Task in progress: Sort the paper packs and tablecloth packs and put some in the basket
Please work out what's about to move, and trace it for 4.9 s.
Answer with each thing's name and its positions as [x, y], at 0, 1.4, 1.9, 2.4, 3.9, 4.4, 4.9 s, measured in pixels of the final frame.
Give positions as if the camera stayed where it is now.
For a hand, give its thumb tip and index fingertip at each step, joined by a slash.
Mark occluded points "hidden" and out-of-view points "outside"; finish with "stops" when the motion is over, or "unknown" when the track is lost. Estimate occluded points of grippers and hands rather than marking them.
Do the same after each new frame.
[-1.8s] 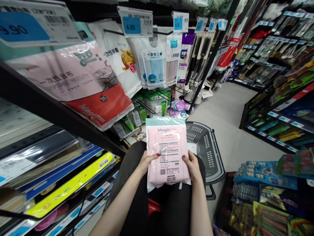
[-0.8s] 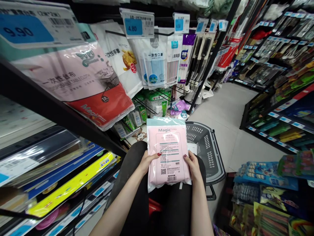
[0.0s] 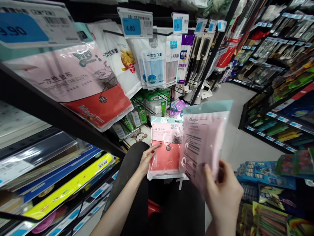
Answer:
pink and red tablecloth pack: [204, 144] [208, 143] hidden hidden hidden [188, 147] [188, 147]
pink and red tablecloth pack: [79, 83] [79, 83] [79, 83] [79, 83] [119, 101] [121, 100] [144, 120]
left hand: [155, 150]/[160, 145] [162, 155]/[161, 145] [152, 165]/[154, 150] [153, 164]/[155, 149] unknown
right hand: [202, 163]/[208, 158] [212, 147]/[216, 144] unknown

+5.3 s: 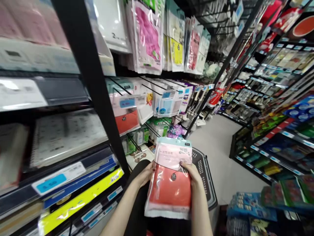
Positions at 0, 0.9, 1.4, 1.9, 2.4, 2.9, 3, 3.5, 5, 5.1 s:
left hand: [157, 169]/[160, 159] [159, 171]/[157, 161] [159, 172]/[158, 162] [159, 171]/[158, 162] [159, 170]/[158, 159] [160, 172]/[155, 156] [161, 172]/[157, 159] [162, 174]/[163, 173] stops
right hand: [182, 162]/[180, 159] [179, 175]/[179, 166] [179, 175]/[180, 167] [179, 175]/[179, 167] [180, 174]/[179, 166] [183, 176]/[181, 168] [184, 176]/[182, 169] [182, 176]/[181, 169] stops

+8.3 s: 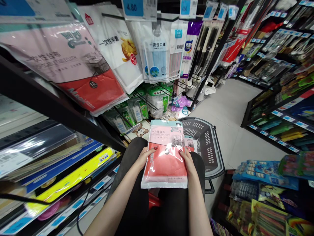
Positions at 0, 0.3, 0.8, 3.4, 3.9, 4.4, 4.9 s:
right hand: [181, 151]/[180, 144] [181, 151]/[180, 144] [180, 151]/[180, 144] [150, 154]/[152, 142] [179, 152]/[179, 147] stops

